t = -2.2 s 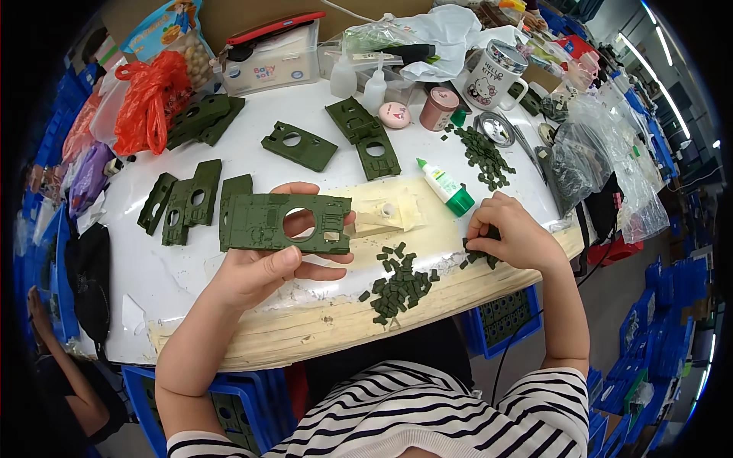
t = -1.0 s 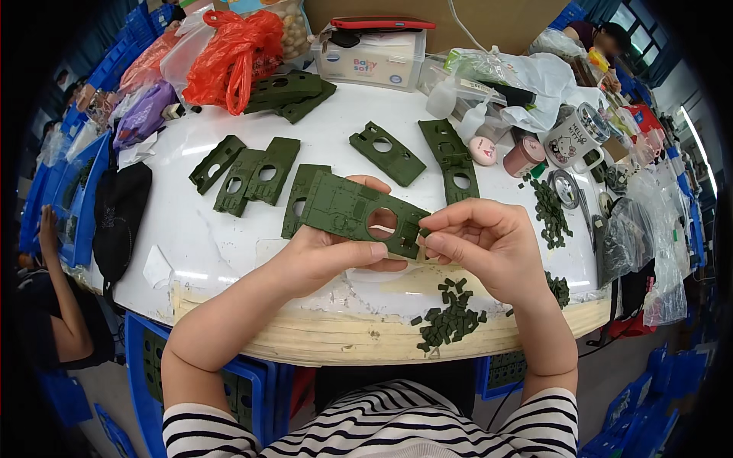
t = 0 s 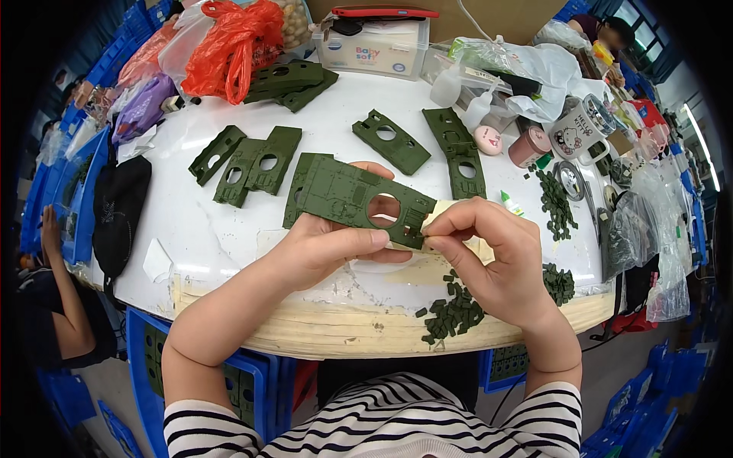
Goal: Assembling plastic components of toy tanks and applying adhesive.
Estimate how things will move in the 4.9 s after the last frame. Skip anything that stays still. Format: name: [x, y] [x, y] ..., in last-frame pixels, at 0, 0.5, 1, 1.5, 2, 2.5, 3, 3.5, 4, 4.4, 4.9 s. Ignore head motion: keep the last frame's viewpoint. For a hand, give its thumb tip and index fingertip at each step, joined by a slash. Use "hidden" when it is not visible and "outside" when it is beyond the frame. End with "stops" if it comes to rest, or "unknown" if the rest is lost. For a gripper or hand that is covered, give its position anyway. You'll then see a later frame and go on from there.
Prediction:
left hand: [381, 241]/[389, 171] [385, 243]/[392, 173] [388, 241]/[394, 177] [389, 243]/[394, 178] [388, 245]/[393, 178] [380, 242]/[388, 170] [383, 253]/[400, 184] [383, 245]/[393, 174] [384, 248]/[390, 175] [380, 248]/[392, 177] [369, 205]/[405, 201]
right hand: [435, 243]/[441, 233] [426, 242]/[430, 233] [424, 242]/[428, 233] [424, 242]/[431, 232] [428, 241]/[435, 229] [442, 253]/[420, 241] [471, 236]/[462, 217] [419, 261]/[433, 242] [420, 255]/[426, 240] [415, 260]/[426, 239] [433, 247]/[449, 225]

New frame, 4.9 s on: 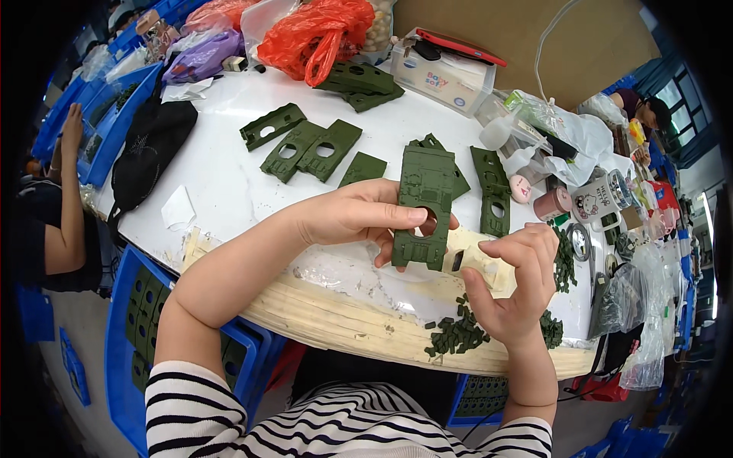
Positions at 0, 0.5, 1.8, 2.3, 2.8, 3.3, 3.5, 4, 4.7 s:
green toy tank hull: [425, 207] [428, 214] [387, 196] [413, 184] stops
green toy tank hull: [450, 169] [450, 169] [434, 161] [434, 207] [427, 206] [428, 209] [429, 211] [423, 202] [425, 210]
small green plastic hatch cover: hidden hidden hidden hidden hidden hidden [566, 273] [498, 213] [479, 238]
left hand: [425, 215]/[446, 221] [430, 219]/[440, 214] [377, 190]/[377, 169] [439, 229]/[446, 188] [435, 219]/[444, 183] [434, 226]/[447, 187] [435, 230]/[447, 188] [430, 227]/[439, 183] [435, 247]/[440, 182]
right hand: [464, 266]/[486, 250] [458, 264]/[474, 253] [444, 190]/[457, 163] [449, 257]/[476, 219] [562, 289]/[565, 287] [559, 286]/[562, 289] [567, 276]/[567, 276] [508, 223]/[504, 206] [479, 251]/[476, 232]

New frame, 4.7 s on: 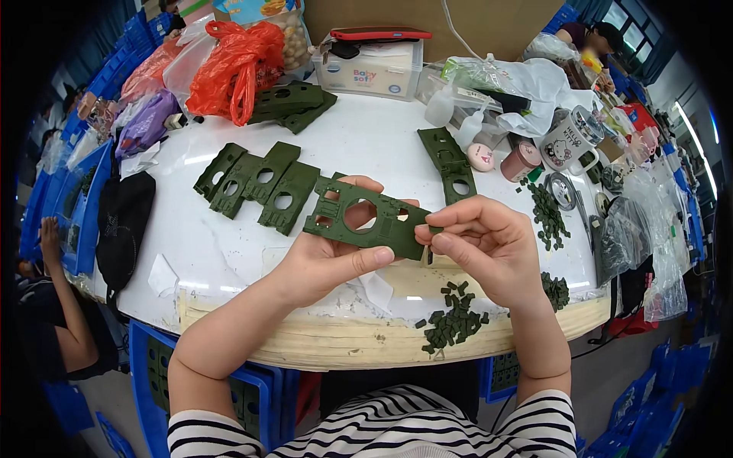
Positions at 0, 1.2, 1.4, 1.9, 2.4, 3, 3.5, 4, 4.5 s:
green toy tank hull: [368, 219] [377, 261] [377, 262] [378, 264] [378, 267] [378, 270] [380, 250] stops
small green plastic hatch cover: [435, 229] [427, 242] [424, 243] [420, 244] stops
left hand: [390, 252]/[381, 182] [411, 293]/[384, 231] [411, 295]/[385, 232] [413, 296]/[387, 236] [412, 296]/[389, 241] [413, 300]/[390, 245] [405, 294]/[385, 219] [403, 283]/[387, 222] [403, 284]/[390, 229]
right hand: [439, 242]/[430, 223] [429, 256]/[433, 245] [426, 257]/[430, 248] [424, 255]/[425, 247] [422, 255]/[425, 247] [421, 256]/[430, 250] [438, 250]/[450, 241] [430, 247]/[438, 236] [429, 246]/[439, 234]

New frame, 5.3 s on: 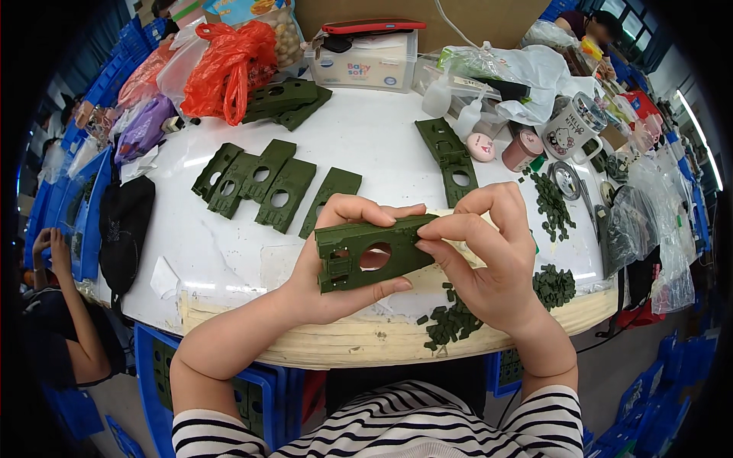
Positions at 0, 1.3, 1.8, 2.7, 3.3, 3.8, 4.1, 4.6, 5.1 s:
green toy tank hull: [377, 251] [375, 236] [372, 243] [368, 240] [349, 237] [336, 223] [342, 227] [364, 235] [376, 252]
small green plastic hatch cover: [416, 237] [437, 237] [440, 230] [440, 226] [424, 233] [411, 239] [405, 248] [432, 231] [423, 234]
left hand: [405, 286]/[386, 223] [403, 279]/[381, 204] [401, 277]/[378, 211] [398, 271]/[370, 207] [398, 257]/[339, 207] [388, 243]/[327, 188] [390, 243]/[336, 193] [403, 270]/[363, 200] [412, 291]/[382, 227]
right hand: [430, 246]/[435, 231] [441, 245]/[445, 231] [453, 236]/[443, 222] [449, 231]/[442, 222] [399, 258]/[393, 260] [419, 244]/[412, 248] [412, 253]/[407, 253] [436, 242]/[434, 233] [428, 246]/[427, 237]

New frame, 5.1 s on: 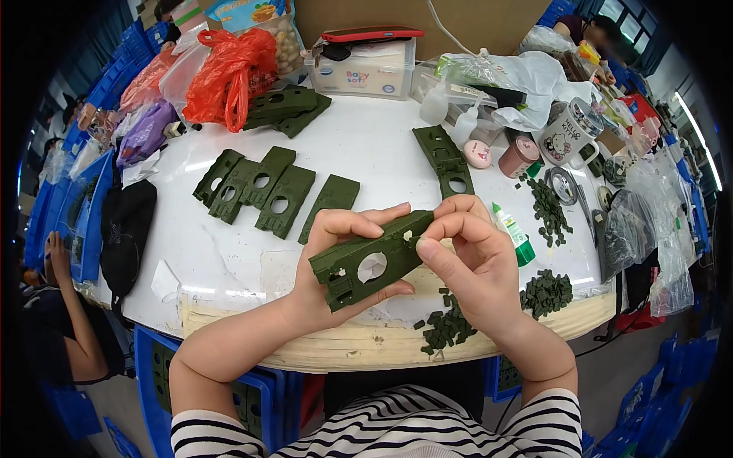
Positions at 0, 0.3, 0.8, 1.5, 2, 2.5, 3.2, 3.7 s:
green toy tank hull: [371, 258] [371, 261] [372, 263] [372, 253] [358, 222] [348, 200] [359, 205] [367, 216]
small green plastic hatch cover: [417, 240] [413, 241] [412, 241] [408, 234] [385, 205] [373, 180] [388, 191] [395, 205]
small green plastic tank part: hidden hidden hidden hidden hidden [417, 324] [407, 289] [398, 257]
left hand: [407, 295]/[376, 233] [408, 296]/[378, 236] [409, 296]/[379, 239] [403, 302]/[373, 226] [384, 260]/[360, 193] [367, 224]/[350, 176] [381, 235]/[363, 173] [391, 247]/[374, 189]
right hand: [421, 252]/[421, 243] [420, 253]/[419, 244] [418, 251]/[421, 243] [438, 240]/[444, 241] [440, 254]/[451, 258] [426, 309]/[430, 302] [423, 318]/[423, 313] [405, 263]/[414, 261]

